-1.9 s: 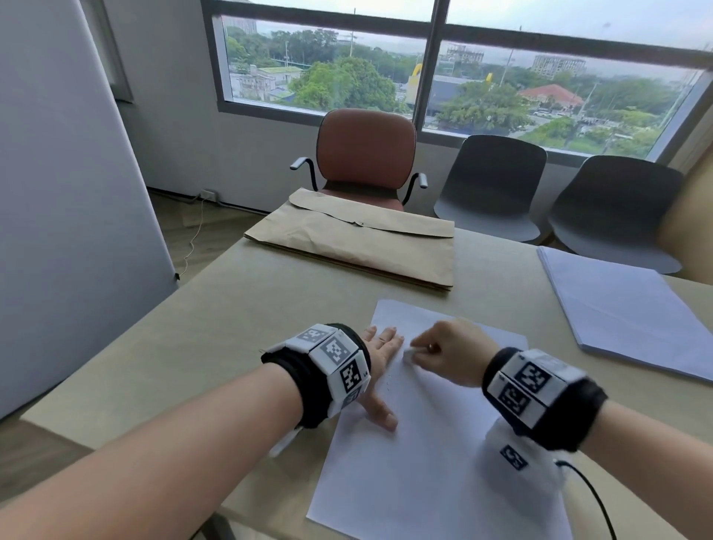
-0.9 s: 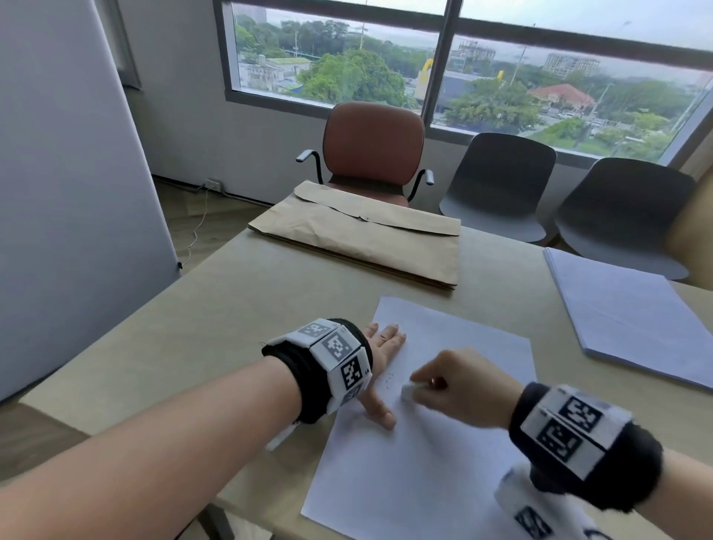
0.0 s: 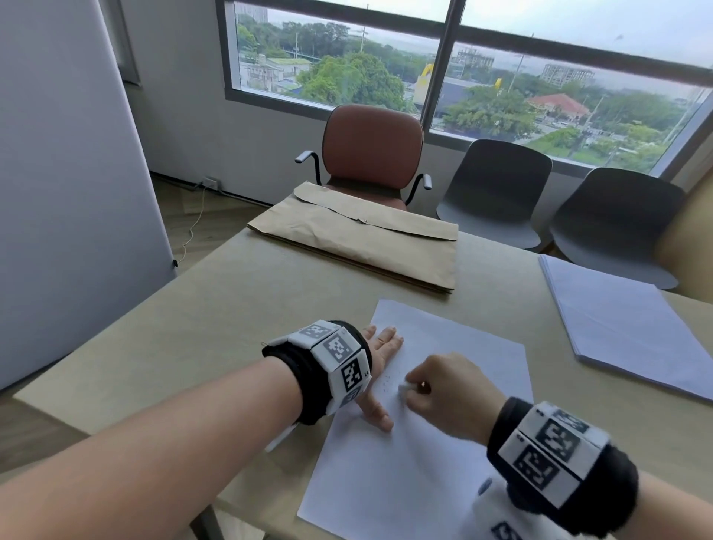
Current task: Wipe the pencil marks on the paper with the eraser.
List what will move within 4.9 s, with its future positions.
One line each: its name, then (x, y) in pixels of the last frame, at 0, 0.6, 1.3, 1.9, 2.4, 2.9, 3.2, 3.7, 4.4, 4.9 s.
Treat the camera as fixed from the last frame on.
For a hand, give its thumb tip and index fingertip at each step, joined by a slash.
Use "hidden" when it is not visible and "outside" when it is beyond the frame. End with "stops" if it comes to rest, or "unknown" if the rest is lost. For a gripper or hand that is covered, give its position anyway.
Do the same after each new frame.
small white eraser: (405, 391) (426, 355) (406, 359) (390, 400) (424, 362) (495, 357) (494, 359) stops
white paper sheet with pencil marks: (429, 432) (430, 430) (427, 429) (422, 434) (424, 429) (424, 423) (429, 418) (429, 418) (429, 418) (434, 423)
left hand: (386, 425)/(399, 332) (387, 426)/(401, 332) (384, 426)/(400, 332) (382, 424)/(399, 332) (380, 425)/(401, 333) (440, 504)/(465, 420) (366, 400)/(353, 328) (391, 403)/(368, 326) (403, 448)/(429, 392) (447, 456)/(469, 396)
right hand: (407, 381)/(440, 397) (425, 347)/(450, 364) (405, 351)/(425, 372) (391, 394)/(417, 416) (420, 358)/(435, 378) (498, 352)/(489, 364) (496, 355)/(492, 367) stops

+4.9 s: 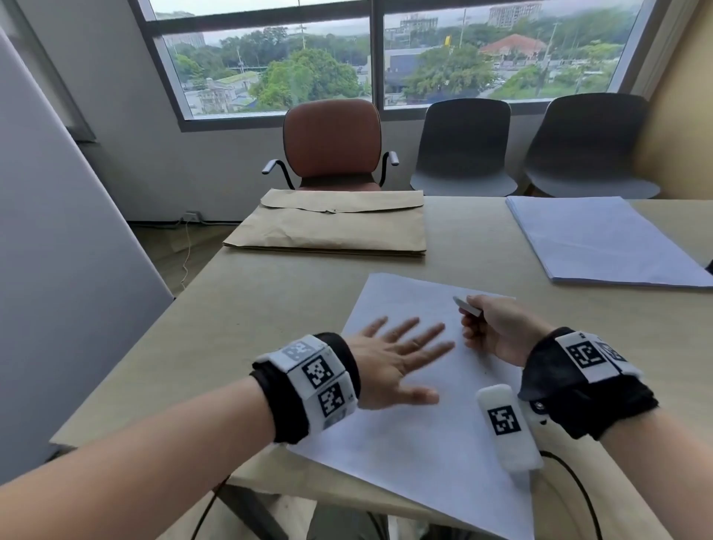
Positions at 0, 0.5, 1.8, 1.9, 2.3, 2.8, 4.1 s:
small white eraser: (466, 305) (465, 307) (418, 325) (405, 354) (417, 358) (430, 329) (430, 355)
left hand: (438, 393)/(450, 339) (428, 369)/(436, 325) (410, 382)/(422, 298) (409, 386)/(422, 304) (409, 386)/(419, 297) stops
right hand: (468, 298)/(463, 313) (466, 298)/(462, 314) (419, 325)/(439, 336) (410, 351)/(422, 364) (421, 351)/(448, 360) (428, 321)/(455, 327) (421, 347)/(428, 351)

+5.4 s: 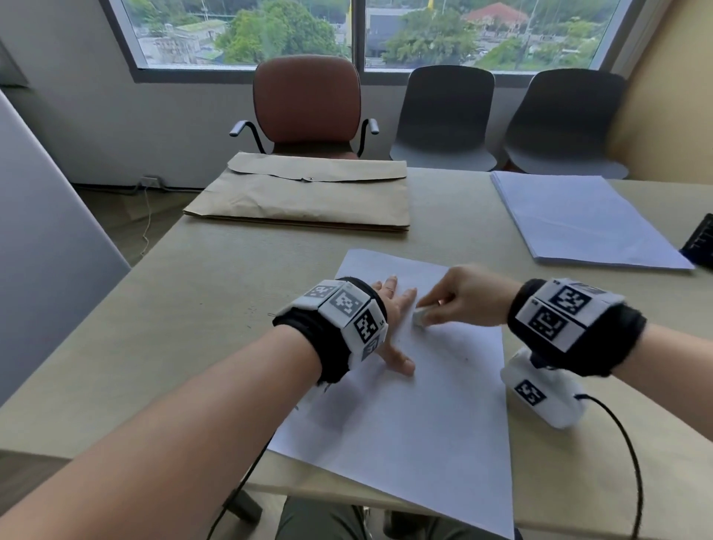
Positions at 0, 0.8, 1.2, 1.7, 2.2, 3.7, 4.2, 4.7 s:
small white eraser: (420, 316) (420, 307) (422, 309) (417, 314) (418, 343) (411, 283) (448, 273) (434, 301)
right hand: (411, 314)/(407, 309) (412, 306)/(410, 305) (414, 308)/(410, 304) (412, 312)/(412, 312) (412, 340)/(421, 350) (414, 277)/(402, 282) (446, 265)/(437, 278) (432, 293)/(423, 307)

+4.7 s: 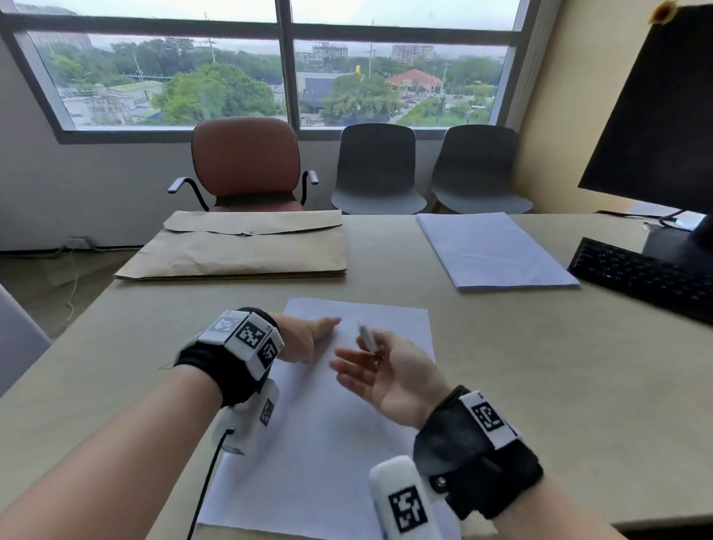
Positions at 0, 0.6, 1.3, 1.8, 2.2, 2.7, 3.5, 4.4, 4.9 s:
small white eraser: (368, 338) (451, 290) (381, 364) (378, 380) (386, 359) (368, 379) (388, 374) (385, 394) (395, 375)
left hand: (301, 357)/(328, 322) (321, 348)/(344, 317) (374, 416)/(387, 326) (374, 418)/(384, 325) (374, 416)/(384, 325) (376, 417)/(386, 327) (375, 418)/(380, 325) stops
right hand: (366, 331)/(357, 345) (454, 283)/(445, 294) (378, 363)/(393, 375) (380, 372)/(401, 380) (384, 352)/(406, 366) (368, 377)/(380, 389) (383, 369)/(407, 380) (387, 390)/(417, 390) (386, 372)/(393, 375)

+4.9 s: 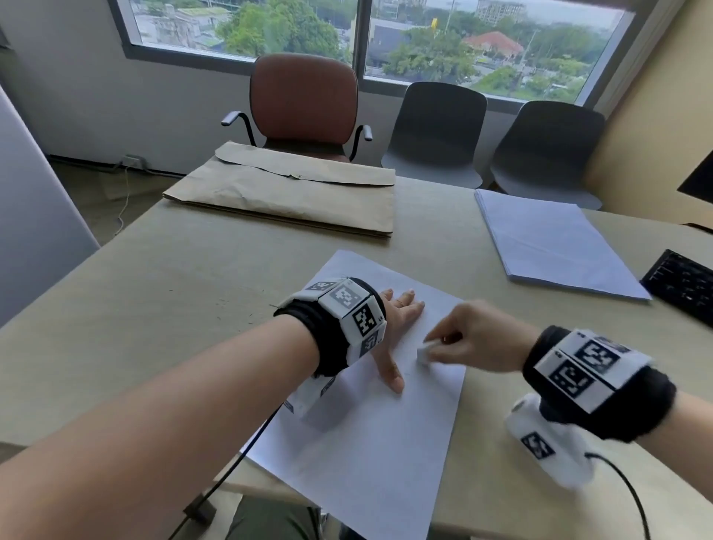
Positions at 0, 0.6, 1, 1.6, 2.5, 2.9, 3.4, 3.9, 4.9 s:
small white eraser: (427, 351) (417, 379) (428, 372) (429, 347) (434, 348) (434, 341) (452, 340) (418, 360) (431, 334)
left hand: (396, 387)/(419, 297) (397, 388)/(419, 297) (397, 388)/(420, 297) (397, 388)/(418, 297) (397, 386)/(418, 296) (397, 386)/(418, 296) (399, 398)/(440, 315) stops
right hand: (418, 346)/(424, 350) (413, 378)/(436, 387) (417, 373)/(443, 380) (422, 347)/(436, 357) (425, 344)/(421, 342) (426, 341)/(427, 342) (452, 337)/(479, 344) (422, 357)/(445, 366) (426, 332)/(443, 350)

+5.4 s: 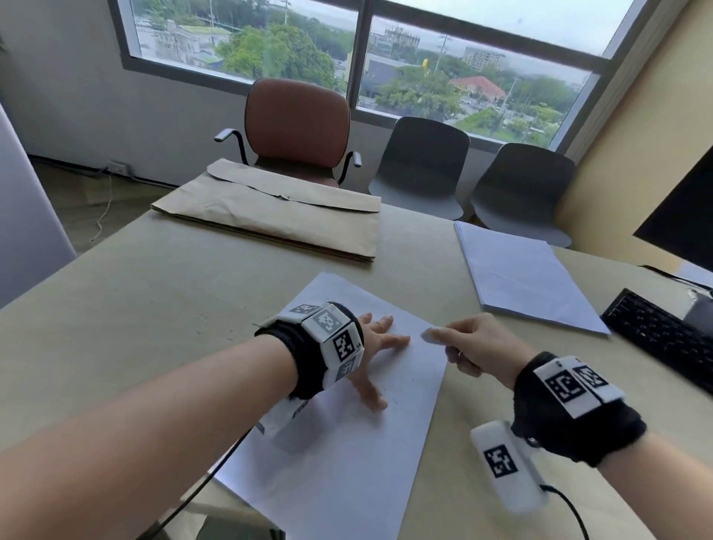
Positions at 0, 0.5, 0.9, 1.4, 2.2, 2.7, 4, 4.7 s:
small white eraser: (430, 335) (433, 341) (410, 366) (418, 352) (419, 359) (425, 338) (464, 296) (429, 340)
left hand: (381, 406)/(407, 331) (404, 391)/(409, 328) (406, 400)/(413, 320) (406, 397)/(408, 313) (405, 400)/(407, 313) (406, 399)/(410, 315) (405, 318)/(399, 305) (432, 288)/(388, 311)
right hand: (424, 335)/(440, 355) (428, 340)/(430, 349) (412, 366)/(436, 382) (411, 348)/(417, 357) (418, 355)/(433, 372) (425, 333)/(431, 346) (466, 288)/(452, 303) (425, 331)/(418, 337)

